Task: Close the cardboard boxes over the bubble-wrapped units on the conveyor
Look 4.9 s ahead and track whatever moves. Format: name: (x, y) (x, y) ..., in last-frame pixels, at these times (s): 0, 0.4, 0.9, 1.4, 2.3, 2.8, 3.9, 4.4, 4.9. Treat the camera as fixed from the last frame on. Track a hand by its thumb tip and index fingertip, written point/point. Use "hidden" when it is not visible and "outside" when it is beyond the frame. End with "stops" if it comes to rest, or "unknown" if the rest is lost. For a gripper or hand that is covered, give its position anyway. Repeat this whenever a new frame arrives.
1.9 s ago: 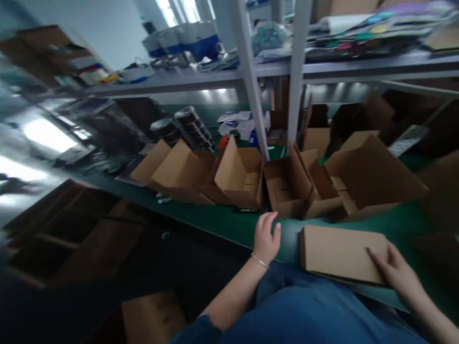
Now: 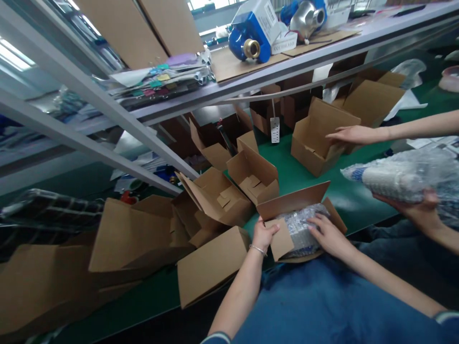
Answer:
cardboard box with wrapped unit: (300, 227) (300, 228) (301, 235) (296, 234) (294, 225) (292, 225) (290, 216) stops
left hand: (282, 226)/(272, 217) (276, 224)/(275, 214) (261, 232)/(282, 228) (294, 266)/(294, 221) (301, 254)/(299, 225) (288, 255)/(299, 228) (271, 248)/(291, 235) (274, 242)/(289, 231) (285, 245)/(292, 231)
right hand: (314, 227)/(310, 224) (388, 171)/(367, 174) (331, 216)/(314, 210) (325, 255)/(295, 222) (317, 243)/(299, 232) (318, 239)/(299, 232) (322, 227)/(305, 224) (322, 230)/(304, 226) (314, 237)/(299, 227)

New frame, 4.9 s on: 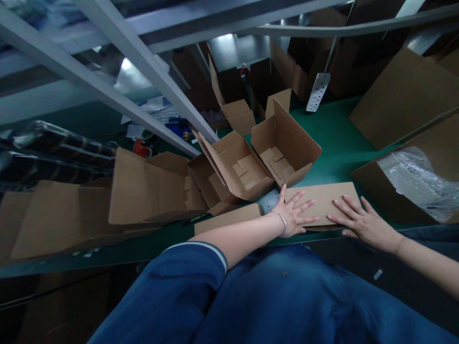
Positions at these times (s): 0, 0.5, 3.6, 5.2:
cardboard box with wrapped unit: (321, 205) (322, 237) (346, 206) (346, 206)
left hand: (308, 232)/(318, 219) (303, 277)/(297, 243) (329, 196)/(329, 184) (371, 241)/(366, 199)
right hand: (341, 230)/(327, 217) (327, 197)/(321, 178) (388, 192)/(370, 180) (370, 229)/(361, 205)

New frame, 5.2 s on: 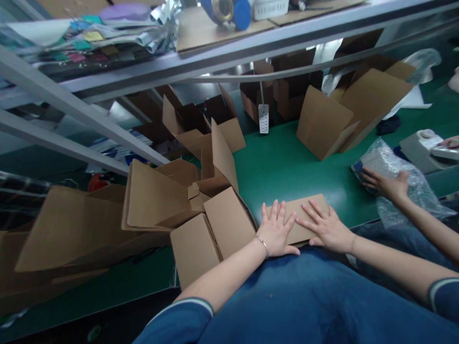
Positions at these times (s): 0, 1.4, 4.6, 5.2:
cardboard box with wrapped unit: (301, 220) (288, 229) stops
empty open cardboard box: (219, 162) hidden hidden (317, 132)
empty open cardboard box: (161, 196) hidden hidden (286, 142)
empty open cardboard box: (75, 229) hidden (43, 293) (12, 286)

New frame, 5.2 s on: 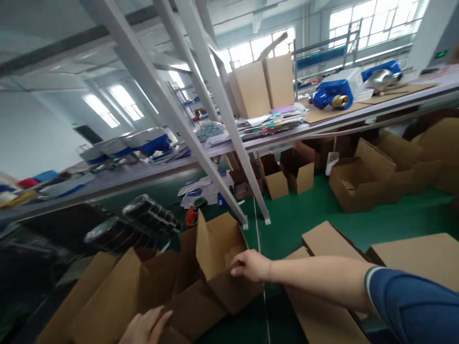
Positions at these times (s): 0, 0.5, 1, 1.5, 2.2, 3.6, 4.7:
cardboard box with wrapped unit: (336, 250) (336, 250) (336, 250) (336, 250) (336, 250) (335, 254) outside
cardboard box with wrapped unit: (423, 258) (423, 258) (423, 258) (423, 258) (423, 258) (420, 255) (370, 225)
empty open cardboard box: (224, 253) (309, 183) (334, 174) (334, 175) (340, 180) (343, 173) (343, 173)
empty open cardboard box: (133, 301) (174, 220) (266, 188) (279, 193) (290, 188) (291, 184) (291, 184)
empty open cardboard box: (190, 287) (288, 186) (320, 168) (318, 176) (321, 183) (318, 180) (318, 180)
left hand: (166, 310)/(172, 312) (263, 254)/(272, 241) (321, 192)/(316, 198) (312, 181)/(305, 187) (320, 195)/(319, 191) (338, 270)/(326, 253) (369, 232)/(358, 219)
right hand: (231, 276)/(230, 273) (366, 214)/(357, 216) (370, 174)/(366, 177) (359, 168)/(350, 172) (365, 181)/(357, 175) (432, 236)/(437, 223) (439, 217)/(433, 220)

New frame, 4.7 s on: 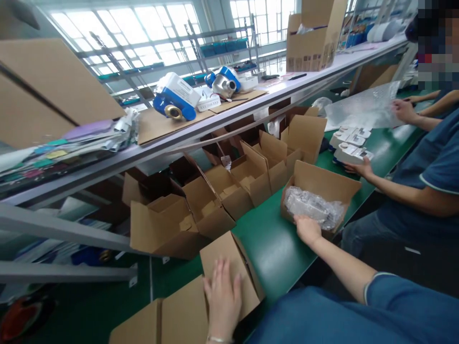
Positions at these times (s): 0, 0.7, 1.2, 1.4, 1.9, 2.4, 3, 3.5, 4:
cardboard box with wrapped unit: (231, 272) (229, 283) stops
cardboard box with wrapped unit: (317, 201) (293, 252) (291, 261) (291, 264) (296, 275) (298, 281) (288, 256) (285, 265) (290, 260)
left hand: (236, 275)/(231, 259) (279, 250)/(261, 245) (280, 254)/(270, 246) (261, 267)/(264, 254) (265, 256)/(266, 249) (288, 300)/(292, 255) (292, 290)/(291, 241) (307, 283)/(296, 249) (230, 318)/(238, 314)
right hand: (291, 223)/(290, 225) (294, 240)/(299, 234) (335, 239)/(334, 221) (305, 246)/(305, 224) (317, 240)/(306, 232) (332, 296)/(296, 258) (317, 266)/(293, 252) (315, 279)/(298, 255) (315, 263)/(323, 238)

